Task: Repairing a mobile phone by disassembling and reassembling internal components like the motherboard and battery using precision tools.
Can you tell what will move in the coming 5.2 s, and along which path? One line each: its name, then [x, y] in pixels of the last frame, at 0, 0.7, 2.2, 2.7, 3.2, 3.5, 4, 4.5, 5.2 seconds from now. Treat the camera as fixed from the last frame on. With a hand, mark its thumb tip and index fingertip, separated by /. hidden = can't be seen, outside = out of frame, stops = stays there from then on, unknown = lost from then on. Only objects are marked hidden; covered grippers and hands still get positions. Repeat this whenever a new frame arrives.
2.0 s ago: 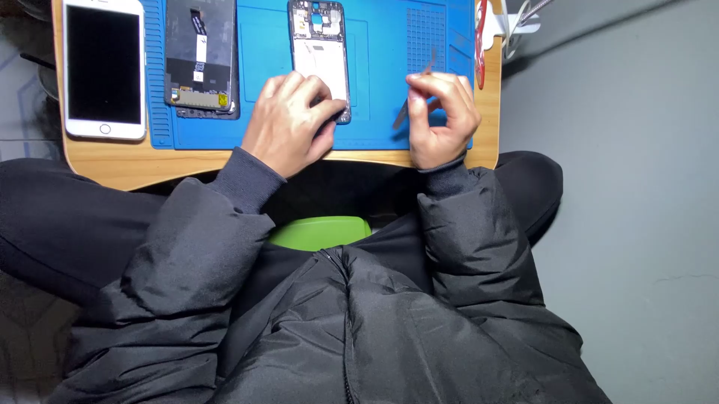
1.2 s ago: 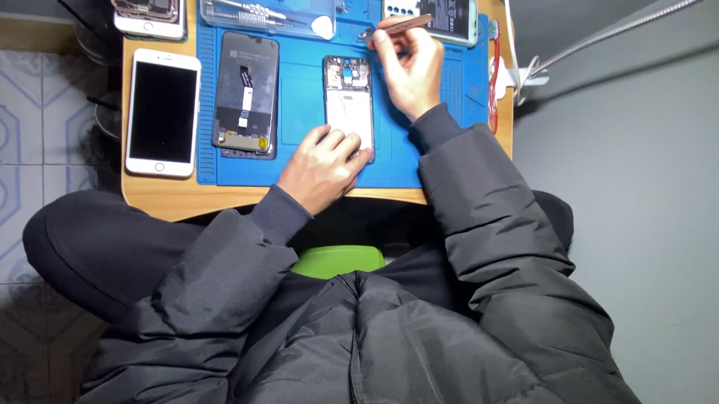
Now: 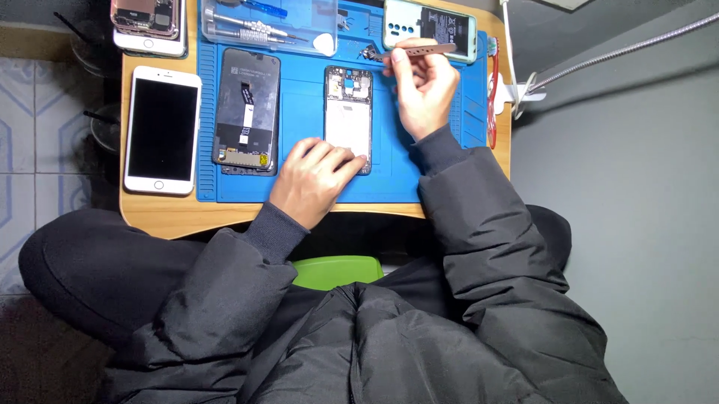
curved metal tweezers: [418, 52] [416, 154] [411, 188] [410, 187] [404, 161] [396, 162] [395, 162] [396, 164] [454, 138]
small silver phone component: [379, 57] [366, 164] [367, 166] [367, 166] stops
left hand: [345, 164]/[361, 160] [361, 170]/[362, 158] [362, 166]/[359, 163] [362, 166]/[360, 162] [343, 164]/[338, 157] [345, 163]/[342, 162] [345, 165]/[343, 161] [344, 165]/[344, 161] [344, 166]/[351, 156]
right hand: [397, 51]/[394, 47] [396, 157]/[395, 155] [387, 179]/[387, 178] [387, 179]/[385, 180] [388, 157]/[387, 155] [380, 158]/[377, 157] [378, 159]/[376, 158] [379, 159]/[377, 159] [444, 127]/[439, 123]

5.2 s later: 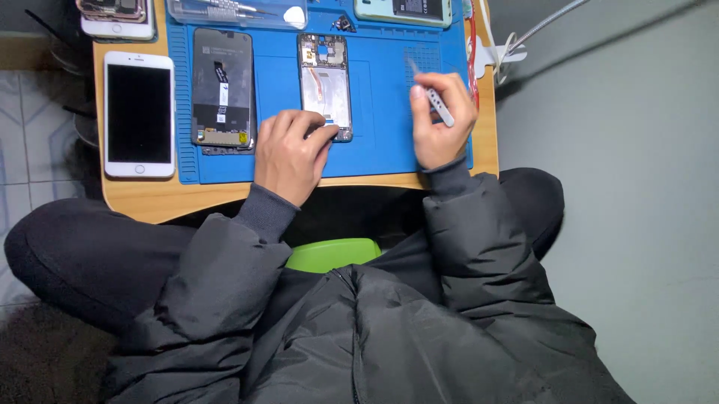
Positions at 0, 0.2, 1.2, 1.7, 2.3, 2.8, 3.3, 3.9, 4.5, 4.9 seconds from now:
curved metal tweezers: [431, 95] [441, 78] [435, 77] [432, 74] [428, 69] stops
small blue screwdriver: hidden hidden hidden hidden hidden hidden [370, 61] [378, 94] [355, 108] [350, 111]
right hand: [420, 85]/[415, 82] [448, 77]/[440, 62] [429, 76]/[434, 56] [349, 29]/[351, 21] [295, 8]/[305, 7] outside [369, 56]/[372, 45] [372, 105]/[385, 79] [344, 122]/[367, 95] [340, 124]/[361, 98]

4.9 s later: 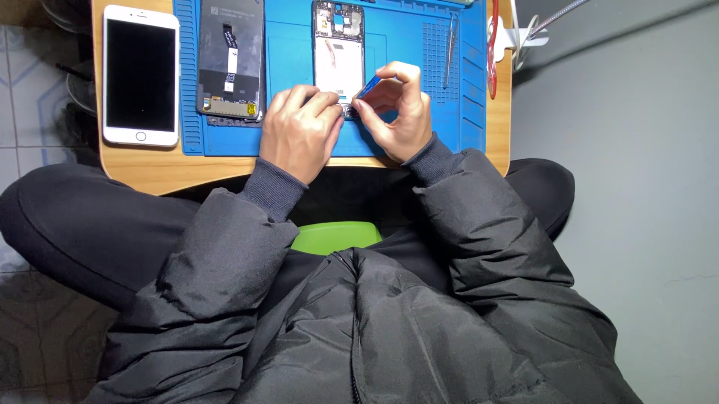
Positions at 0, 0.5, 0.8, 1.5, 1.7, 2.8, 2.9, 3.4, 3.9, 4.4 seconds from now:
right hand: [354, 103]/[379, 76] [354, 103]/[377, 77] [358, 98]/[373, 77] [351, 89]/[358, 90] [355, 90]/[361, 86] [359, 86]/[363, 80] [354, 85]/[366, 89] [360, 88]/[369, 88] [363, 91]/[365, 83] [356, 89]/[362, 81]

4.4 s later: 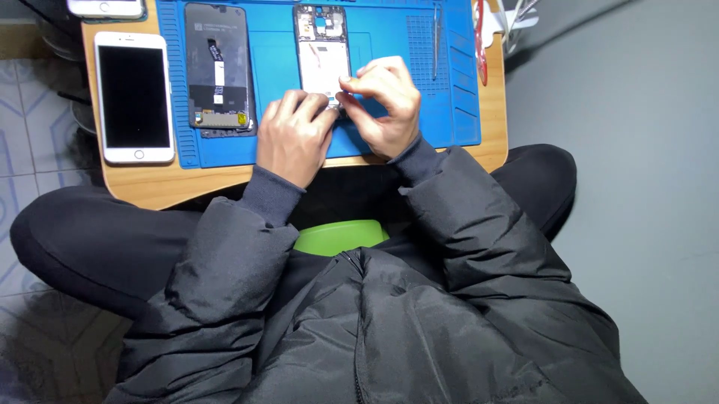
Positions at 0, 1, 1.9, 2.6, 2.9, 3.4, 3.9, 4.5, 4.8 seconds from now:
curved metal tweezers: [436, 45] [436, 45] [436, 45] [436, 45] [436, 45] [436, 45] [436, 45] [434, 27] [433, 28]
small blue screwdriver: [343, 92] [332, 96] [375, 45] outside outside outside hidden hidden hidden
left hand: [334, 117]/[331, 112] [327, 118]/[327, 110] [327, 120]/[333, 109] [321, 128]/[332, 122] [325, 130]/[331, 126] [331, 140]/[339, 128] [332, 139]/[340, 125] [332, 137]/[335, 127] [333, 141]/[340, 129]
right hand: [338, 91]/[343, 82] [331, 94]/[342, 93] [394, 45]/[409, 38] outside unknown

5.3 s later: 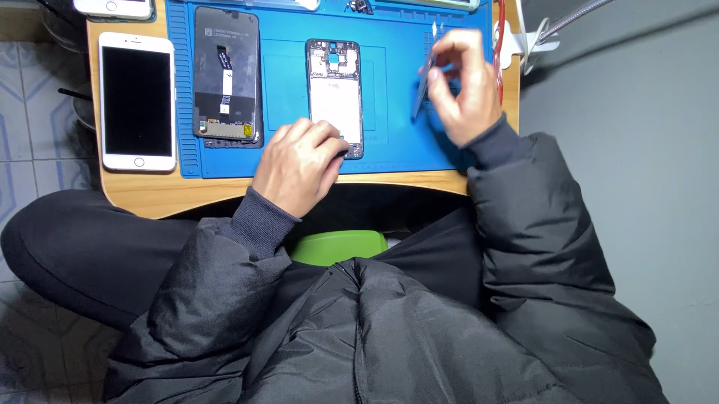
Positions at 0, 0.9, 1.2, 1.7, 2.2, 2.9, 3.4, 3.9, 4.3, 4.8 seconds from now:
curved metal tweezers: [425, 76] [413, 100] [381, 137] [373, 150] [366, 147] [412, 110] [446, 86] [414, 28] outside outside
right hand: [436, 67]/[440, 50] [423, 87]/[402, 84] [365, 140]/[362, 136] [361, 147]/[357, 143] [363, 147]/[359, 141] [419, 99]/[409, 71] [434, 67]/[423, 66] [412, 27]/[407, 25] outside outside

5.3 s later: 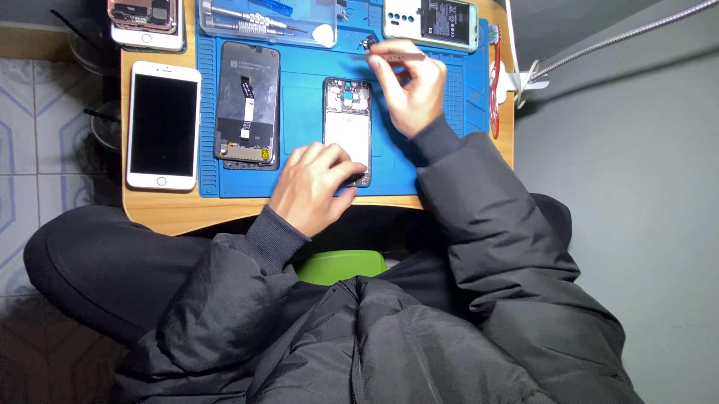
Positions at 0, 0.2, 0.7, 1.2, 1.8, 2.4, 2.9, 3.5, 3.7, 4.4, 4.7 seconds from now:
curved metal tweezers: [395, 56] [417, 115] [399, 163] [426, 144] [398, 169] stops
tiny dark phone part: [367, 55] [377, 114] [354, 157] [347, 146] [352, 150] stops
left hand: [353, 186]/[361, 171] [348, 162]/[351, 148] [349, 155]/[348, 159] [346, 148]/[345, 147] [345, 145]/[347, 144] [350, 149]/[350, 148] stops
right hand: [375, 57]/[372, 55] [382, 115]/[382, 115] [379, 160]/[380, 162] [405, 144]/[404, 141] [381, 168]/[379, 171] stops

